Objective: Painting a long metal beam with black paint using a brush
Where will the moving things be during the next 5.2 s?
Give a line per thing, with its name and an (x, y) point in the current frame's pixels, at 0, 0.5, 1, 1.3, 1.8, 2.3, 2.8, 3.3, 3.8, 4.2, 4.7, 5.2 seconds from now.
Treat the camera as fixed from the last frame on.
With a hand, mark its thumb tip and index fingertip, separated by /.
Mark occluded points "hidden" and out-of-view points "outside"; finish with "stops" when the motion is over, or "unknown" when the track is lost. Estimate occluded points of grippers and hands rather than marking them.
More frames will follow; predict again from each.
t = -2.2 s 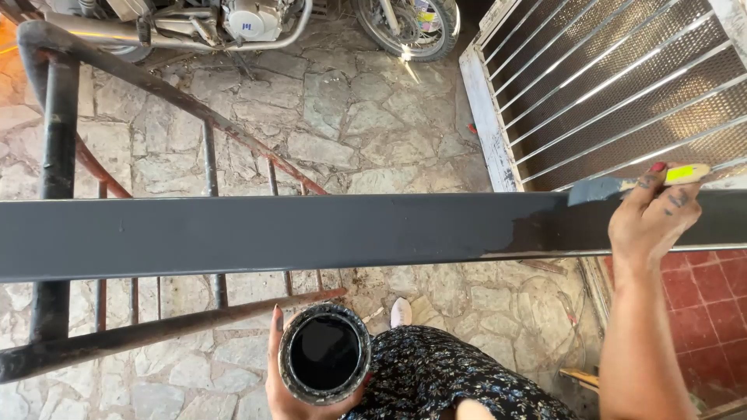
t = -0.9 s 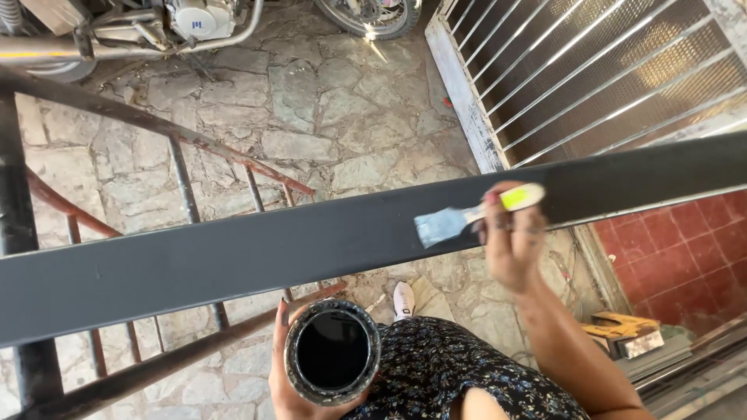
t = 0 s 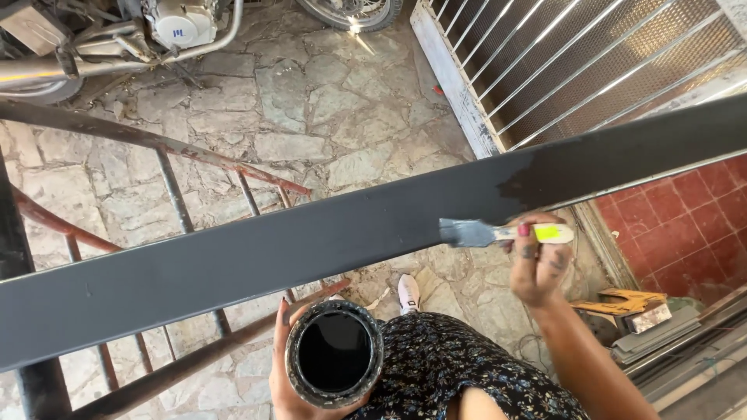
wooden paintbrush with yellow sticker: (507, 233) (581, 233) (633, 222) (607, 198) (640, 163) (571, 163) (422, 218) (612, 191) (628, 200) (423, 178) (623, 119) (625, 111)
open can of black paint: (334, 352) (337, 346) (347, 335) (352, 337) (353, 331) (357, 337) (330, 358) (312, 352) (311, 349) (337, 342) (352, 338) (369, 334)
left hand: (371, 378)/(272, 302) (376, 371)/(280, 292) (388, 357)/(293, 279) (389, 355)/(295, 276) (393, 359)/(294, 287) (396, 363)/(293, 290) (370, 383)/(262, 318) (349, 382)/(250, 305) (348, 381)/(253, 299) (366, 377)/(276, 288) unknown
right hand: (524, 224)/(518, 226) (601, 230)/(594, 226) (656, 215)/(650, 212) (628, 186)/(625, 181) (663, 146)/(662, 148) (596, 148)/(590, 145) (446, 202)/(440, 195) (630, 180)/(632, 178) (640, 185)/(640, 186) (445, 165)/(439, 157) (640, 97)/(633, 109) (632, 88)/(619, 98)

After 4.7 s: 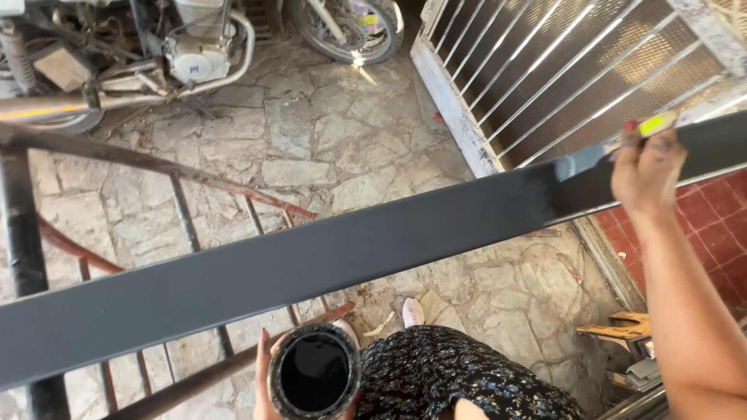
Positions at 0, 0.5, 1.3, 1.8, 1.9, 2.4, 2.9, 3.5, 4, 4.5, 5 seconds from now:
wooden paintbrush with yellow sticker: (614, 144) (615, 137) (427, 170) (477, 163) (530, 151) (574, 149) (614, 150) (706, 172) (593, 265) (603, 234) (614, 173)
open can of black paint: (360, 356) (376, 351) (352, 383) (332, 380) (330, 382) (391, 352) (477, 320) (542, 306) (556, 301) (537, 275) (478, 282)
right hand: (628, 123)/(622, 135) (619, 116)/(609, 125) (429, 155)/(429, 155) (482, 148)/(482, 148) (537, 133)/(534, 142) (593, 129)/(585, 136) (627, 133)/(622, 135) (738, 154)/(724, 160) (596, 268)/(590, 263) (632, 210)/(623, 207) (644, 157)/(638, 155)

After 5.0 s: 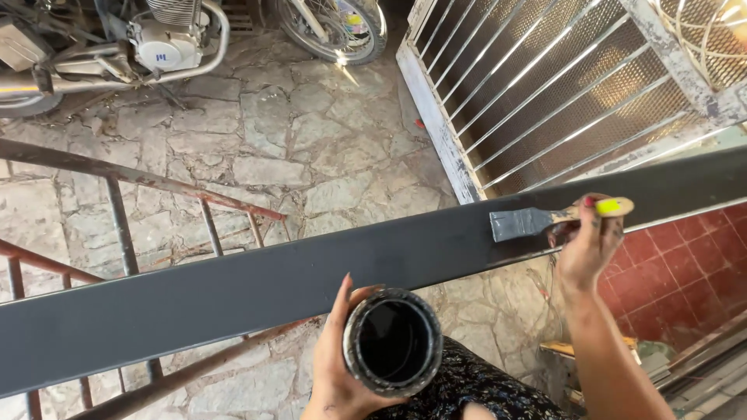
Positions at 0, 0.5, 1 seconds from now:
wooden paintbrush with yellow sticker: (560, 216) (584, 209) (572, 185)
open can of black paint: (392, 342) (365, 360) (361, 359)
left hand: (416, 387)/(342, 277) (355, 347)/(316, 299) (397, 391)/(308, 306)
right hand: (590, 203)/(585, 199) (609, 193)/(609, 193) (597, 167)/(586, 174)

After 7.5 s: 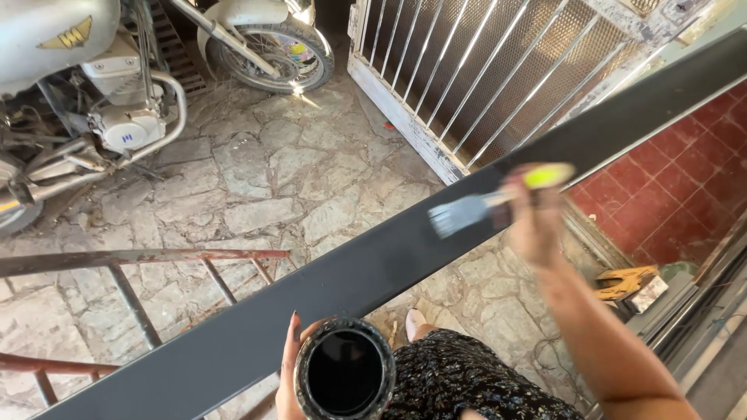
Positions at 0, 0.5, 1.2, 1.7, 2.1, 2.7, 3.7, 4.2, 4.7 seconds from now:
wooden paintbrush with yellow sticker: (500, 197) (482, 177) (563, 118) (520, 125) (566, 120) (706, 142) (573, 223) (608, 164) (589, 166)
open can of black paint: (344, 371) (381, 357) hidden hidden hidden (571, 297) (542, 285) (487, 319) (466, 323)
left hand: (346, 375)/(291, 320) (404, 385)/(331, 296) unknown
right hand: (517, 183)/(513, 179) (495, 160)/(486, 160) (562, 96)/(553, 114) (534, 103)/(528, 115) (566, 107)/(565, 109) (732, 121)/(727, 119) (595, 194)/(587, 191) (627, 147)/(623, 148) (607, 149)/(597, 153)

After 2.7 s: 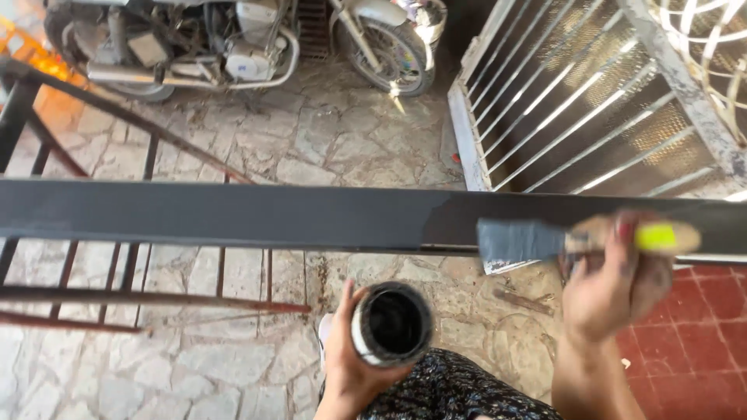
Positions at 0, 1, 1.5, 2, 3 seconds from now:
wooden paintbrush with yellow sticker: (586, 240) (439, 263) (524, 237) (500, 227) (554, 235)
open can of black paint: (392, 324) (362, 291) (304, 292) (290, 286) (283, 285)
left hand: (415, 359)/(349, 283) (375, 329)/(319, 245) (329, 322)/(267, 248) (316, 315)/(257, 243) (309, 312)/(254, 239)
right hand: (619, 229)/(617, 226) (469, 244)/(468, 241) (546, 227)/(547, 228) (521, 216)/(515, 218) (570, 223)/(570, 226)

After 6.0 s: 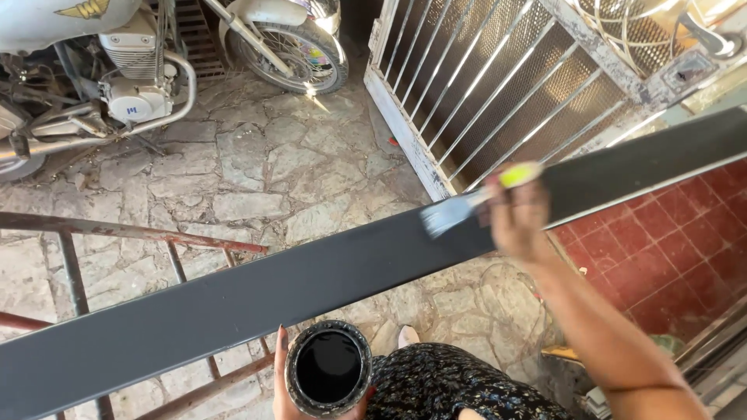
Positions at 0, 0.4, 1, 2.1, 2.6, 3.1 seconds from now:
wooden paintbrush with yellow sticker: (481, 196) (560, 179) (479, 219) (562, 229) (592, 232) (566, 250)
open can of black paint: hidden (334, 365) (343, 361) (367, 366) (388, 361) (417, 363)
right hand: (503, 179)/(498, 177) (564, 167)/(561, 165) (501, 203)/(495, 200) (578, 219)/(571, 218) (599, 224)/(591, 221) (587, 242)/(594, 242)

